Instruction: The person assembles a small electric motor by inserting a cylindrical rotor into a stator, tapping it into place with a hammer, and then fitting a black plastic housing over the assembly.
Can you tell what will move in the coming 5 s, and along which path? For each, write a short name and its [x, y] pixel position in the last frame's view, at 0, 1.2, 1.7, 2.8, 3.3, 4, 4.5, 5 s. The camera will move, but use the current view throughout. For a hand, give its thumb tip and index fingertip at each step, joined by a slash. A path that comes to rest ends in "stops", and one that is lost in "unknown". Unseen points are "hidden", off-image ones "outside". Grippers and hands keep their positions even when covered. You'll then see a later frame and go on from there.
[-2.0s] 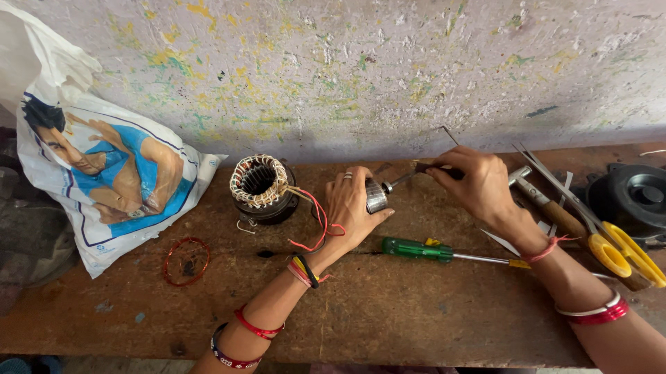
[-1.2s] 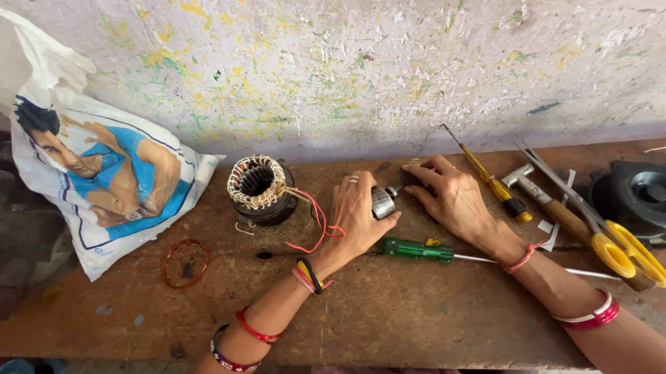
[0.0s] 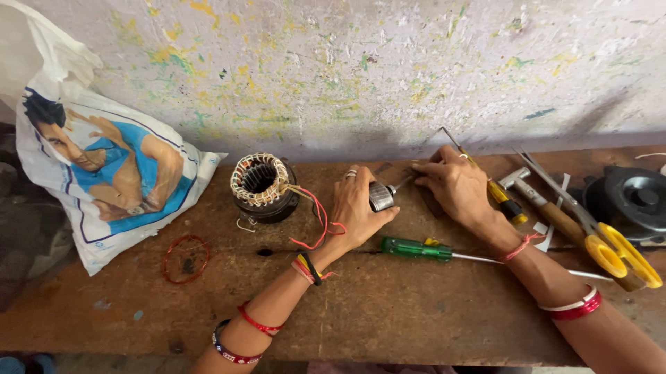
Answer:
dark piece of sandpaper: [425, 177] [418, 182] [405, 200] [417, 186] [425, 187] [423, 173] [414, 187] [386, 193]
right hand: [417, 183]/[413, 168] [413, 186]/[409, 172] [407, 191]/[399, 179] [413, 188]/[407, 177] [420, 183]/[417, 169] [413, 179]/[410, 155] [402, 191]/[400, 168] [384, 208]/[377, 188]

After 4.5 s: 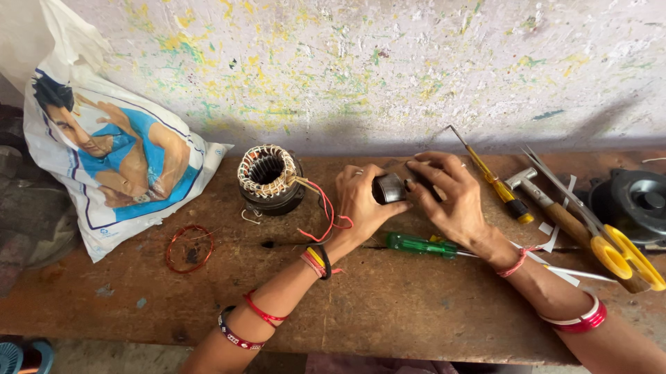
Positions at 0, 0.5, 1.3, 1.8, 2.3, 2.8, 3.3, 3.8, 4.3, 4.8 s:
dark piece of sandpaper: [425, 183] [396, 188] [410, 208] [407, 206] [403, 197] [393, 189] [404, 193] [404, 192] [400, 193] [393, 197]
left hand: [406, 207]/[383, 178] [398, 205]/[384, 179] [396, 207]/[384, 178] [393, 204]/[381, 178] [393, 203]/[379, 170] stops
right hand: [413, 186]/[411, 163] [394, 203]/[388, 183] [396, 193]/[398, 180] [396, 194]/[394, 179] [396, 200]/[398, 170] [392, 205]/[390, 179] [394, 192]/[391, 178] [397, 194]/[393, 174] [395, 194]/[390, 176] [391, 196]/[387, 178]

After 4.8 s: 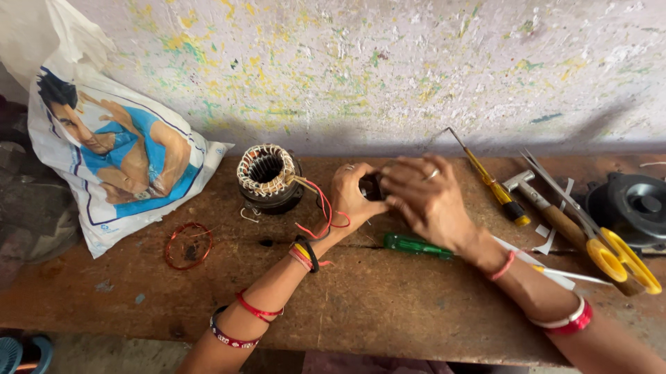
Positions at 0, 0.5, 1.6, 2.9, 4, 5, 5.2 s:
dark piece of sandpaper: [390, 197] [404, 193] [388, 191] [397, 202] [402, 199] [398, 203] [393, 201]
right hand: [388, 196]/[385, 178] [398, 196]/[396, 170] [387, 204]/[382, 184] [392, 191]/[388, 172] [399, 196]/[390, 172] [391, 200]/[388, 176] [390, 206]/[386, 180]

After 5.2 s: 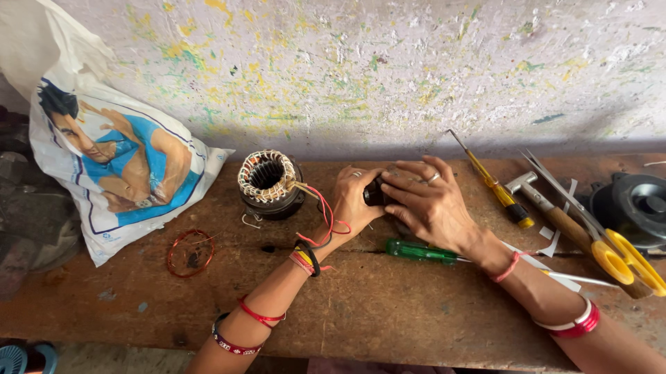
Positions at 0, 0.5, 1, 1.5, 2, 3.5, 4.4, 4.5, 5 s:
dark piece of sandpaper: [393, 204] [393, 205] [400, 201] [395, 203] [396, 209] [408, 174] [411, 187] [420, 183] [424, 175]
right hand: [390, 208]/[386, 182] [387, 211]/[385, 185] [396, 197]/[394, 173] [391, 200]/[387, 177] [388, 206]/[385, 181] [411, 187]/[407, 164] [404, 192]/[398, 174] [408, 188]/[405, 167] [406, 177]/[407, 173]

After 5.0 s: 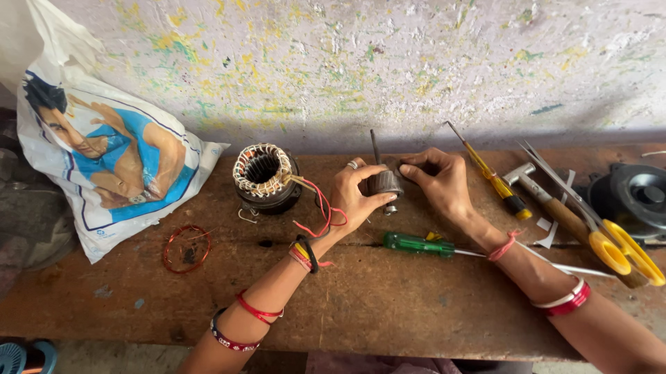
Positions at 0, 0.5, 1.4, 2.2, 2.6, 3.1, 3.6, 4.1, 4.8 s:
dark piece of sandpaper: [421, 169] [415, 173] [424, 168] [415, 176] [418, 173] [411, 185] [407, 188] [417, 180] [409, 190]
right hand: [403, 172]/[405, 168] [398, 177]/[398, 168] [411, 167]/[408, 163] [404, 176]/[404, 168] [403, 179]/[404, 171] [396, 181]/[398, 173] [395, 183]/[394, 171] [399, 181]/[400, 170] [397, 187]/[396, 177]

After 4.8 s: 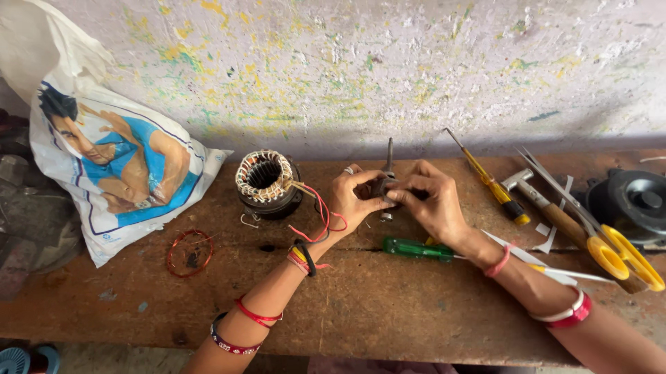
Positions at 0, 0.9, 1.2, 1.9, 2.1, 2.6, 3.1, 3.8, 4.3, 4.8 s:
dark piece of sandpaper: [407, 192] [408, 186] [411, 185] [419, 175] [410, 188] [413, 175] [415, 175] [412, 183] [410, 191] [418, 188]
right hand: [394, 189]/[393, 179] [395, 188]/[395, 179] [397, 183]/[398, 175] [401, 181]/[401, 170] [398, 190]/[398, 180] [403, 182]/[406, 165] [404, 181]/[408, 164] [399, 188]/[397, 170] [398, 197]/[405, 188] [414, 194]/[415, 188]

